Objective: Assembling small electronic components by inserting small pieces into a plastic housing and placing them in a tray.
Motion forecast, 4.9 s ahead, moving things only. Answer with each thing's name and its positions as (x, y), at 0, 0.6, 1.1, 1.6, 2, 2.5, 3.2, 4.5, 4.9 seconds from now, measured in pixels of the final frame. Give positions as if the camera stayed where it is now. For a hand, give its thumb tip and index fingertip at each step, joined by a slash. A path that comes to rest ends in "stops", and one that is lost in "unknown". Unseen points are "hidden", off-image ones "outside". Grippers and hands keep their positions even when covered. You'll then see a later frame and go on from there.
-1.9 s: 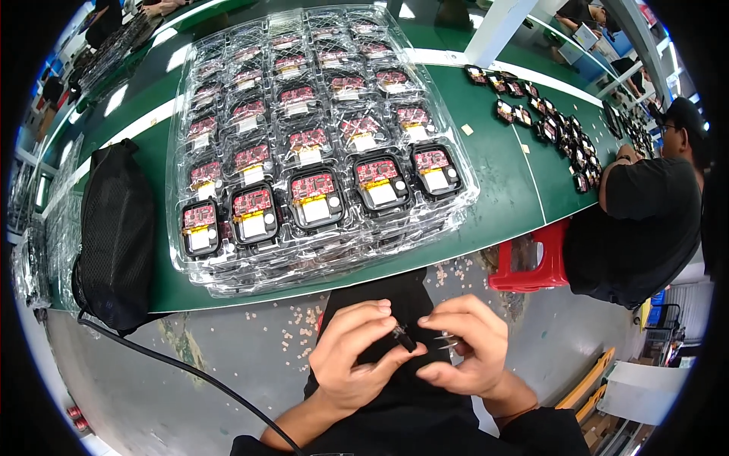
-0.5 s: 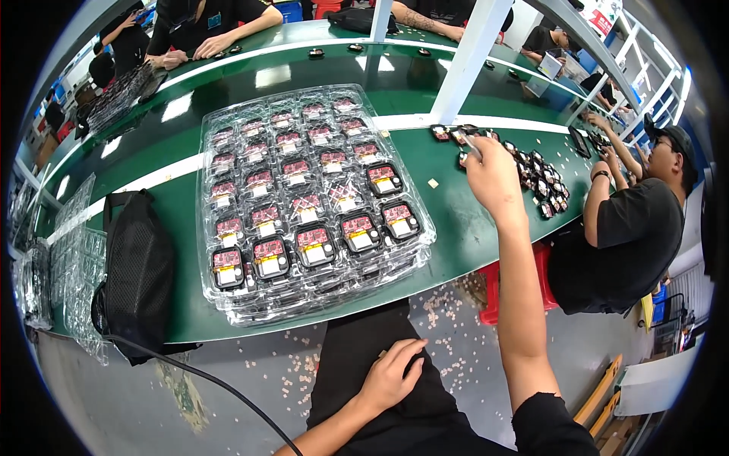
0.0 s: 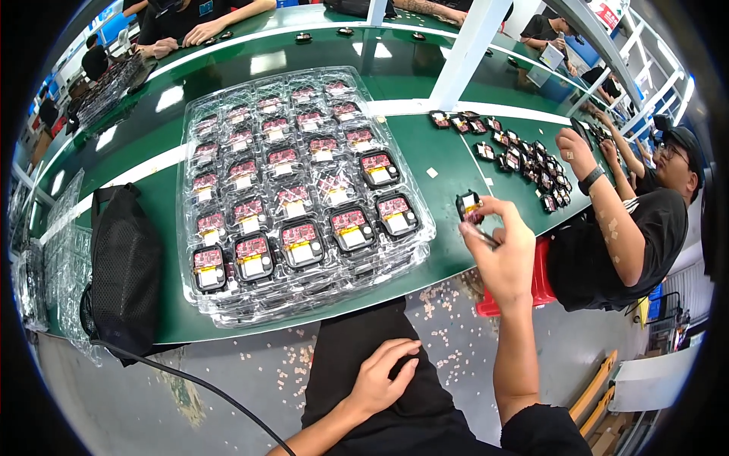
metal tweezers: (483, 236) (399, 339) (385, 339) (386, 340) (385, 342) (386, 342) (388, 343) (416, 370) (356, 195)
black housing with red circuit board: (468, 206) (368, 355) (370, 354) (370, 355) (370, 356) (370, 356) (368, 354) (389, 349) (355, 173)
left hand: (414, 362)/(414, 343) (367, 377)/(357, 327) (376, 377)/(354, 330) (375, 375)/(355, 328) (374, 374)/(356, 331) (371, 374)/(357, 330) (368, 372)/(359, 325) (396, 376)/(326, 363) (411, 357)/(409, 342)
right hand: (462, 233)/(480, 218) (391, 367)/(403, 329) (391, 346)/(394, 333) (391, 344)/(396, 332) (392, 345)/(397, 335) (391, 348)/(397, 338) (392, 347)/(398, 335) (389, 358)/(391, 336) (371, 199)/(360, 183)

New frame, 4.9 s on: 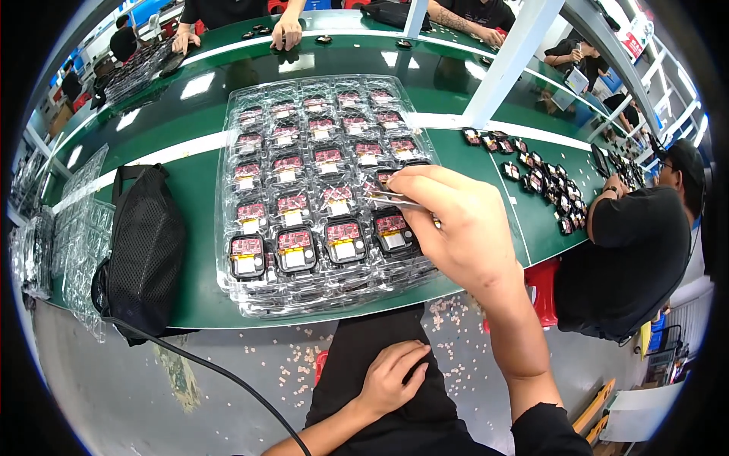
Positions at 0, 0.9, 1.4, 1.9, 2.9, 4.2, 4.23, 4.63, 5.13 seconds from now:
metal tweezers: (395, 199) (392, 209) (390, 225) (465, 153) (482, 179) (392, 341) stops
black housing with red circuit board: (387, 180) (372, 182) stops
black housing with red circuit board: (470, 137) (470, 137) (470, 137) (471, 135) (489, 180) (372, 350) (372, 350) (372, 353) (375, 355)
right hand: (408, 205)/(400, 189) (421, 207)/(386, 190) (423, 215)/(395, 191) (480, 167)/(474, 143) (489, 197)/(495, 192) (400, 350)/(405, 334) stops

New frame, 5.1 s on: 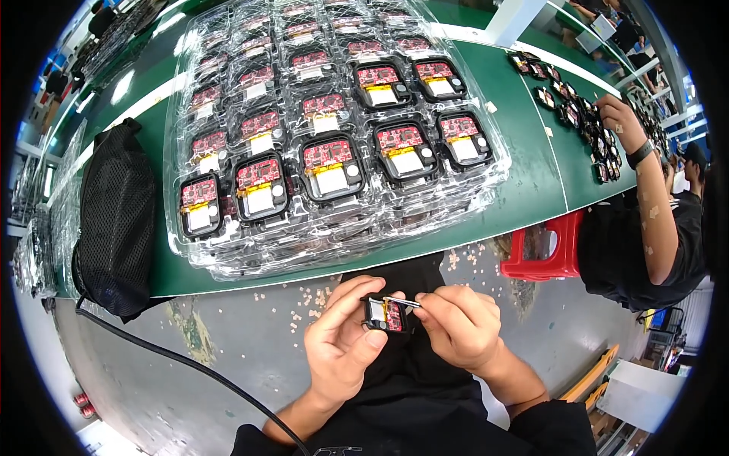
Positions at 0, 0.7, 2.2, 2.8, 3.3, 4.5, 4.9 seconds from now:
metal tweezers: (408, 303) (406, 307) (323, 120) (318, 130) (533, 101) (447, 324) (411, 306)
black housing with red circuit board: (386, 315) (380, 315) (309, 96) (308, 94) (312, 99) stops
black housing with red circuit board: (544, 98) (544, 98) (544, 98) (544, 98) (545, 102) (395, 319) (390, 321)
left hand: (382, 332)/(376, 281) (378, 332)/(373, 281) (443, 321)/(447, 300) (440, 320)/(444, 299) (436, 319)/(441, 300) (415, 344)/(376, 285) (404, 348)/(371, 283)
right hand: (414, 308)/(423, 298) (412, 314)/(419, 303) (339, 122)/(333, 108) (377, 127)/(359, 112) (533, 106)/(546, 109) (425, 339)/(442, 308) (421, 314)/(430, 303)

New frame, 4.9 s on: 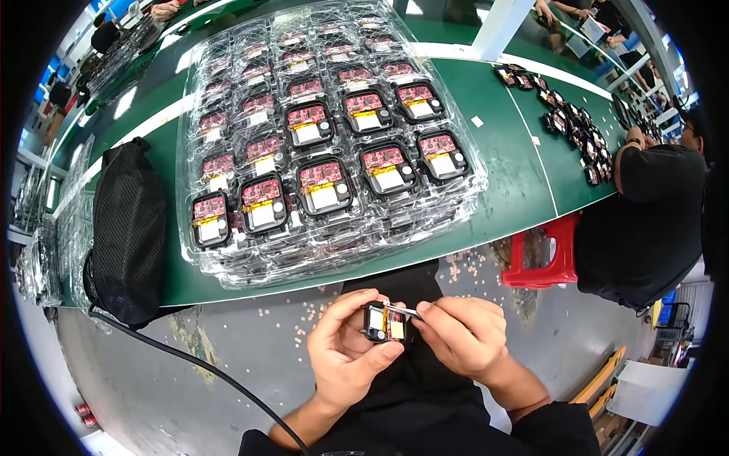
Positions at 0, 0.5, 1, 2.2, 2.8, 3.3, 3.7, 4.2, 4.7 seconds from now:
metal tweezers: (407, 311) (411, 310) (406, 310) (404, 313) (432, 305) (442, 301) (453, 292) (435, 294) (492, 254)
black housing with red circuit board: (386, 324) (387, 320) (384, 320) (386, 321) (241, 276) (264, 149) (257, 141) (247, 155) (251, 146)
left hand: (400, 349)/(369, 290) (402, 347)/(375, 289) (400, 346)/(373, 288) (401, 345)/(375, 291) (300, 291)/(218, 271) (284, 163)/(262, 130) (258, 174)/(262, 106) (248, 181)/(243, 152) (258, 180)/(252, 150)
right hand: (416, 319)/(424, 307) (416, 315)/(421, 305) (415, 316)/(419, 306) (411, 317)/(417, 307) (431, 308)/(438, 297) (439, 306)/(448, 295) (449, 297)/(456, 286) (440, 301)/(446, 286) (491, 257)/(501, 247)

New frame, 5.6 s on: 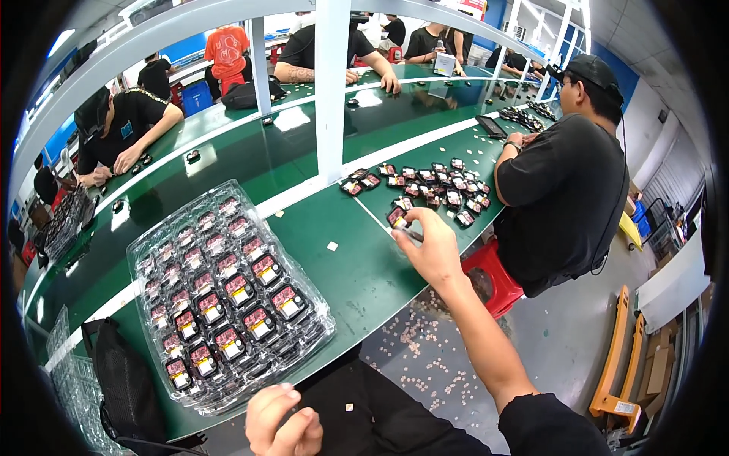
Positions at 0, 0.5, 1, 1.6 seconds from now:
metal tweezers: (408, 234) (388, 403) (363, 381) (342, 392)
black housing with red circuit board: (398, 218) (338, 393) (322, 401) (321, 402)
left hand: (311, 411)/(304, 409) (308, 389)/(335, 375) (320, 409)/(328, 380) (340, 421)/(319, 383)
right hand: (395, 237)/(406, 221) (363, 397)/(361, 380) (357, 395)/(349, 378) (357, 397)/(346, 385)

